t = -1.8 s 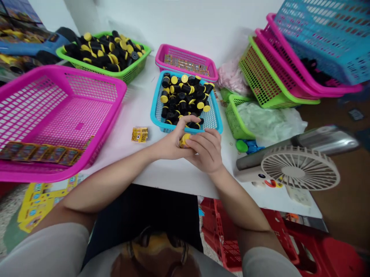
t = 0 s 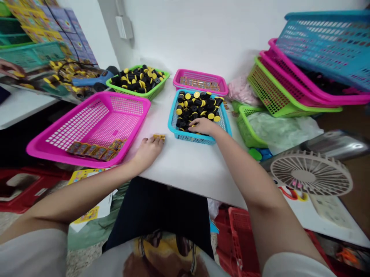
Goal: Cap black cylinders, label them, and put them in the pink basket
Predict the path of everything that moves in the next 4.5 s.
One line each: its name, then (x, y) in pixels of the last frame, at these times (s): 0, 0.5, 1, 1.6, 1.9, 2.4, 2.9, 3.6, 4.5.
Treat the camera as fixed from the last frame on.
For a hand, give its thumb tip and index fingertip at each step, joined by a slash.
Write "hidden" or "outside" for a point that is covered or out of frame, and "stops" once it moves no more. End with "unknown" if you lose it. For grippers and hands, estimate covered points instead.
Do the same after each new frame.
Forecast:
black cylinder with yellow cap: hidden (211, 127) (213, 128) (211, 134) (216, 131) (214, 134) (205, 139) (200, 141) (192, 145)
yellow printed label sleeve: (159, 138) (181, 145) (187, 139) (195, 140) (196, 145) (195, 143) (195, 142) (196, 143) hidden
left hand: (155, 146)/(161, 142) (181, 144)/(184, 145) (197, 136)/(186, 146) (195, 141)/(195, 144) (201, 144)/(200, 144) (196, 137)/(194, 143) (196, 138)/(198, 140) (203, 149)/(198, 134) (200, 153)/(197, 137)
right hand: (189, 130)/(189, 129) (211, 132)/(212, 125) (212, 134)/(218, 127) (214, 139)/(215, 132) (219, 136)/(221, 129) (218, 139)/(219, 131) (206, 145)/(206, 136) (200, 143)/(207, 140) (189, 156)/(188, 142)

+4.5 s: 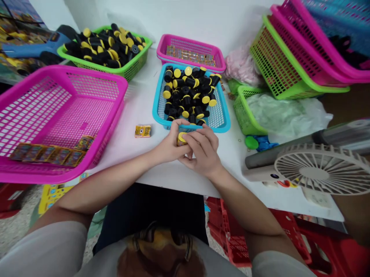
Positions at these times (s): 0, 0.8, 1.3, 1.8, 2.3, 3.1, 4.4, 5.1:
black cylinder with yellow cap: (183, 140) (113, 152) (76, 139) (72, 142) stops
black cylinder with yellow cap: hidden hidden hidden hidden (214, 124) (198, 131) (209, 139) (203, 138)
yellow printed label sleeve: hidden hidden hidden hidden (141, 131) (162, 149) (186, 139) (189, 139)
left hand: (193, 148)/(189, 129) (128, 156)/(127, 147) (82, 137)/(81, 136) (146, 150)/(154, 141) (140, 141)/(147, 136) (155, 153)/(164, 155) (179, 119)/(179, 152) (187, 125)/(180, 149)
right hand: (181, 151)/(178, 137) (188, 140)/(187, 136) (198, 134)/(193, 132) (185, 125)/(189, 123) (205, 128)/(218, 118) (194, 136)/(192, 123) (213, 144)/(212, 133) (200, 144)/(204, 134)

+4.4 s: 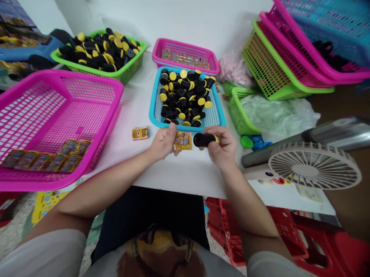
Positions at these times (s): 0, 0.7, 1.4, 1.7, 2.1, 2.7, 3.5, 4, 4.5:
black cylinder with yellow cap: (205, 140) (199, 140) (195, 142) (195, 142) (194, 135) (187, 140) (183, 156) (186, 147) (186, 140)
left hand: (175, 122)/(177, 153) (184, 127)/(177, 151) (195, 150)/(194, 145) (194, 149)/(189, 150) (196, 145)/(193, 145) (201, 152)/(190, 139) (198, 173)/(194, 164) (201, 159)/(192, 137) (198, 146)/(187, 132)
right hand: (210, 145)/(208, 134) (197, 145)/(201, 135) (194, 154)/(195, 134) (198, 148)/(197, 137) (199, 140)/(198, 126) (187, 151)/(182, 138) (178, 168)/(179, 152) (183, 158)/(179, 150) (186, 149)/(185, 143)

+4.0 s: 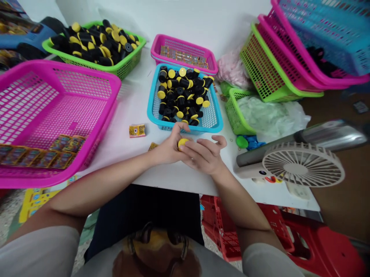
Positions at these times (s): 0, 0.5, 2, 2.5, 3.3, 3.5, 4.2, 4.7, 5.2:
black cylinder with yellow cap: (184, 145) (185, 138) (46, 141) stops
yellow printed label sleeve: (153, 146) (153, 146) (156, 151) (157, 179) (181, 110) (188, 131) (189, 136) (190, 137) (189, 133)
left hand: (198, 157)/(190, 135) (196, 145)/(186, 130) (156, 172)/(161, 157) (144, 191)/(159, 182) (192, 115)/(171, 119) (187, 130)/(176, 138) (196, 139)/(188, 139) (189, 133)/(180, 146) (188, 134)/(181, 140)
right hand: (181, 156)/(177, 149) (184, 147)/(183, 141) unknown

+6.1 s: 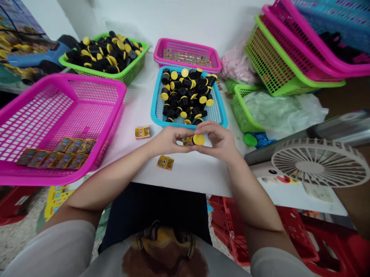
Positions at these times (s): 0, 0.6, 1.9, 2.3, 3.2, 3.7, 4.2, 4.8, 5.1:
black cylinder with yellow cap: (194, 140) (187, 126) (182, 139) (180, 143) (182, 143) (182, 146) (149, 152) (85, 147) (63, 146)
yellow printed label sleeve: (188, 141) (183, 130) hidden hidden hidden hidden (144, 155) (83, 148) (62, 146)
left hand: (196, 148)/(199, 139) (195, 135)/(192, 128) (194, 144)/(190, 123) (195, 154)/(192, 126) (195, 152)/(192, 123) (193, 159)/(198, 131) (157, 156)/(154, 142) (57, 141)/(54, 141) (88, 139)/(95, 126)
right hand: (192, 149)/(197, 137) (193, 142)/(194, 125) (178, 147)/(176, 142) (180, 151)/(179, 144) (181, 155)/(177, 146) (183, 159)/(178, 149) (178, 154)/(175, 160) (192, 126)/(187, 124) (187, 121)/(185, 115)

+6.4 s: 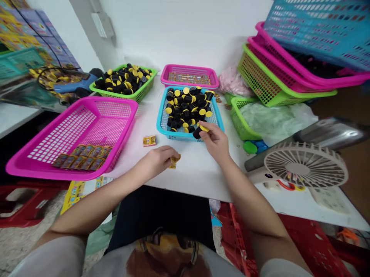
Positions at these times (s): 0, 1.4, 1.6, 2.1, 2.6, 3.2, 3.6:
black cylinder with yellow cap: (200, 132) (196, 138) (194, 141) (191, 138) (188, 141) (183, 142) (182, 145)
yellow printed label sleeve: (175, 158) (188, 140) (187, 144) (185, 141) (186, 144) hidden hidden
left hand: (174, 157)/(177, 159) (193, 145)/(196, 137) (193, 149)/(193, 141) (192, 144)/(191, 134) (195, 146)/(190, 122) (192, 146)/(185, 123) (193, 153)/(192, 124)
right hand: (201, 131)/(197, 123) (194, 145)/(196, 135) (194, 149)/(194, 135) (204, 133)/(201, 139) (187, 151)/(187, 134) (183, 150)/(178, 138) (182, 152)/(180, 145)

